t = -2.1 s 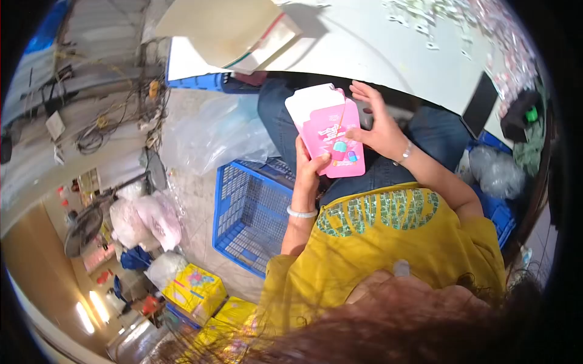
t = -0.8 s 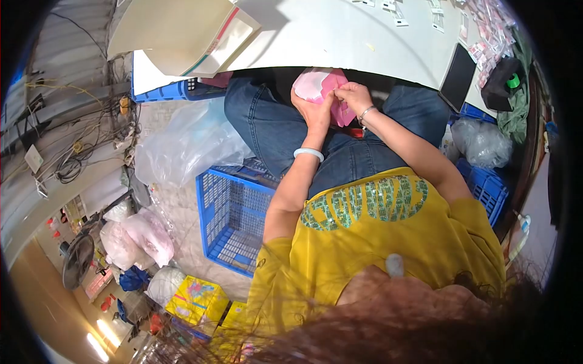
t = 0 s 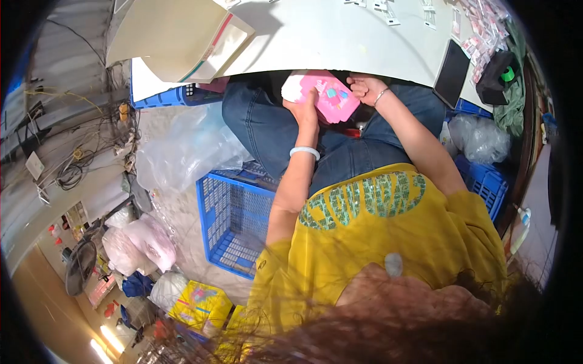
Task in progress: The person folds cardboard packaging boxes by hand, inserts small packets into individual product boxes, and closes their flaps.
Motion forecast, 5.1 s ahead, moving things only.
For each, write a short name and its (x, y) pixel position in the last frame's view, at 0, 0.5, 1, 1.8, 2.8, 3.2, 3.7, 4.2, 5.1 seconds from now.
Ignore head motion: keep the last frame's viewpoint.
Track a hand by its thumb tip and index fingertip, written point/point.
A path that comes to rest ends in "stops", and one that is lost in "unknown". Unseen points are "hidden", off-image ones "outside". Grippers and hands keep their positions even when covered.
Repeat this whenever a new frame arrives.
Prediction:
stack of flat pink cartons: (322, 94) (308, 95) (322, 104) (300, 91) (312, 95) (322, 99) (328, 101) (330, 101) (306, 118)
left hand: (312, 88)/(290, 89) (282, 88)/(291, 80) (290, 92)/(305, 83) (276, 94)/(285, 82) (281, 90)/(293, 79) (295, 89)/(303, 81) (303, 89)/(311, 82) (303, 89)/(311, 82) (289, 108)/(290, 100)
right hand: (351, 73)/(349, 77) (361, 82)/(354, 80) (352, 81)/(355, 89) (367, 118)/(365, 110) (353, 108)/(353, 104) (347, 81)/(348, 86) (347, 85)/(334, 78) (349, 93)/(339, 79) (343, 66)/(340, 66)

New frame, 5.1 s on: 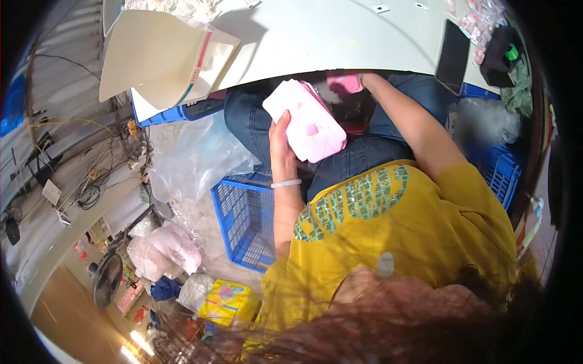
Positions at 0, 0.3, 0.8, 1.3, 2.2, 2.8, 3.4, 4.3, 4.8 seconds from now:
stack of flat pink cartons: (305, 122) (281, 141) (281, 134) (313, 114) (308, 119) (380, 21) (374, 23) stops
smaller stack of flat pink cartons: (344, 84) (351, 81) (353, 82) (330, 106) (330, 106) (330, 106) hidden hidden hidden
pink popsicle-print box: hidden hidden hidden hidden (232, 157) (300, 106) (304, 117) (314, 118) (315, 96)
left hand: (287, 113)/(288, 104) (261, 136)/(257, 124) (256, 132)/(259, 121) (286, 113)/(287, 103) (206, 164)/(209, 141) (280, 102)/(278, 93) (263, 134)/(312, 95) (312, 135)/(322, 98) (328, 118)/(286, 89)
right hand: (339, 59)/(337, 59) (350, 60)/(355, 56) (352, 59)/(358, 55) (318, 91)/(311, 95) (305, 115)/(295, 81) outside (311, 91)/(300, 66) (328, 115)/(320, 100) (323, 110)/(312, 91)

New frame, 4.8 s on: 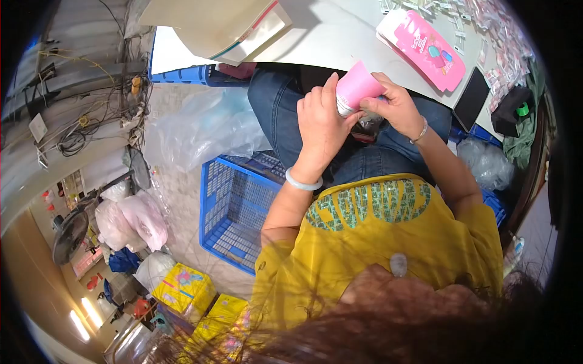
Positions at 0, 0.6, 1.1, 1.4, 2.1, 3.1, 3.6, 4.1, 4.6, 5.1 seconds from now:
pink popsicle-print box: (357, 92) (339, 97) (348, 96) (348, 100) (345, 96) (329, 108) (319, 115) (326, 132) (327, 140) (325, 140)
left hand: (360, 116)/(334, 76) (349, 96)/(334, 87) (342, 99)/(333, 84) (332, 102)/(334, 84) (337, 97)/(335, 86) (312, 103)/(309, 91) (315, 114)/(303, 98) (321, 135)/(311, 126) (313, 145)/(312, 149) (324, 153)/(313, 131)
right hand: (362, 106)/(356, 87) (352, 96)/(347, 87) (360, 85)/(352, 73) (362, 81)/(351, 69) (344, 98)/(351, 65) (351, 103)/(336, 93) (339, 110)/(332, 85) (342, 116)/(334, 113) (334, 119)/(338, 120) (333, 118)/(342, 118)

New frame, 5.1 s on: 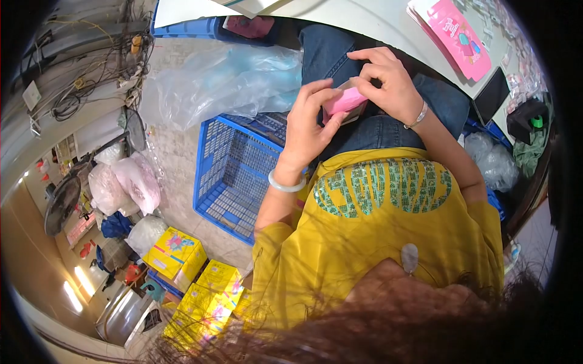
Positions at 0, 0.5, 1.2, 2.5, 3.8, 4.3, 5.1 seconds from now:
pink popsicle-print box: (346, 103) (344, 100) (342, 105) (335, 108) (350, 96) stops
left hand: (344, 116)/(336, 90) (338, 113)/(335, 95) (332, 123)/(322, 102) (333, 118)/(325, 112) (353, 129)/(323, 58) (352, 118)/(343, 74) (343, 116)/(331, 106)
right hand: (357, 81)/(367, 83) (356, 88)/(359, 82) (365, 101)/(357, 91) (351, 109)/(348, 103) (380, 84)/(371, 70) (361, 88)/(360, 86) (352, 89)/(357, 83)

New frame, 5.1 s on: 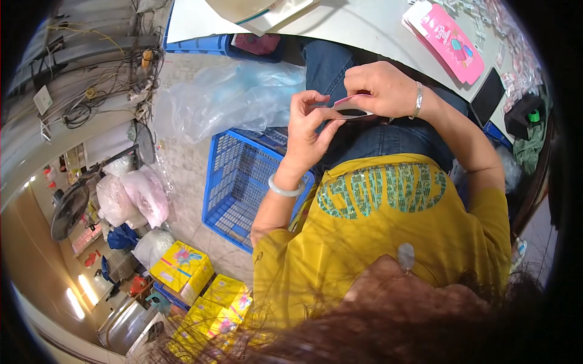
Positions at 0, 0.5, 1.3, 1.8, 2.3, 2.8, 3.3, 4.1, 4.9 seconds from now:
pink popsicle-print box: (352, 108) (352, 118) (351, 124) (356, 126) (357, 128) (354, 125) (345, 125) stops
left hand: (347, 125)/(335, 116) (353, 129)/(337, 127) (348, 133)/(339, 124) (351, 139)/(343, 128) (350, 139)/(357, 125) (348, 141)/(351, 123) (334, 128)/(331, 131) (341, 140)/(337, 130) (340, 135)/(334, 123)
right hand: (354, 99)/(358, 94) (350, 113)/(353, 108) (348, 116)/(355, 112) (365, 118)/(363, 114) (373, 117)/(361, 120) (370, 119)/(357, 114) (369, 120)/(366, 120) (362, 132)/(357, 122) (358, 125)/(357, 121)

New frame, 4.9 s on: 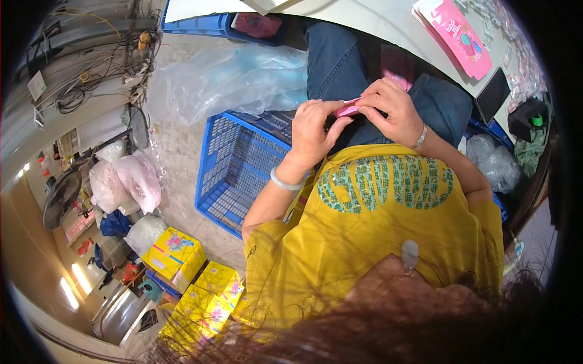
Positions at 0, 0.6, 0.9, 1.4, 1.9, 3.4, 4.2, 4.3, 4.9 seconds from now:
pink popsicle-print box: (349, 108) (347, 106) (348, 106) (349, 108) (351, 106) (369, 85) (382, 95) (382, 95) (357, 57)
left hand: (345, 119)/(339, 105) (345, 117)/(331, 105) (345, 116)/(335, 108) (343, 119)/(334, 107) (336, 109)/(339, 98) (378, 98)/(375, 72) (371, 107)/(398, 93) (370, 112)/(399, 95) (317, 42)/(357, 34)
right hand: (364, 109)/(363, 105) (365, 106)/(364, 102) (364, 107)/(364, 103) (359, 105)/(365, 102) (352, 104)/(360, 97) (378, 83)/(381, 56) (384, 61)/(394, 73) (382, 59)/(391, 72) (385, 91)/(388, 55)

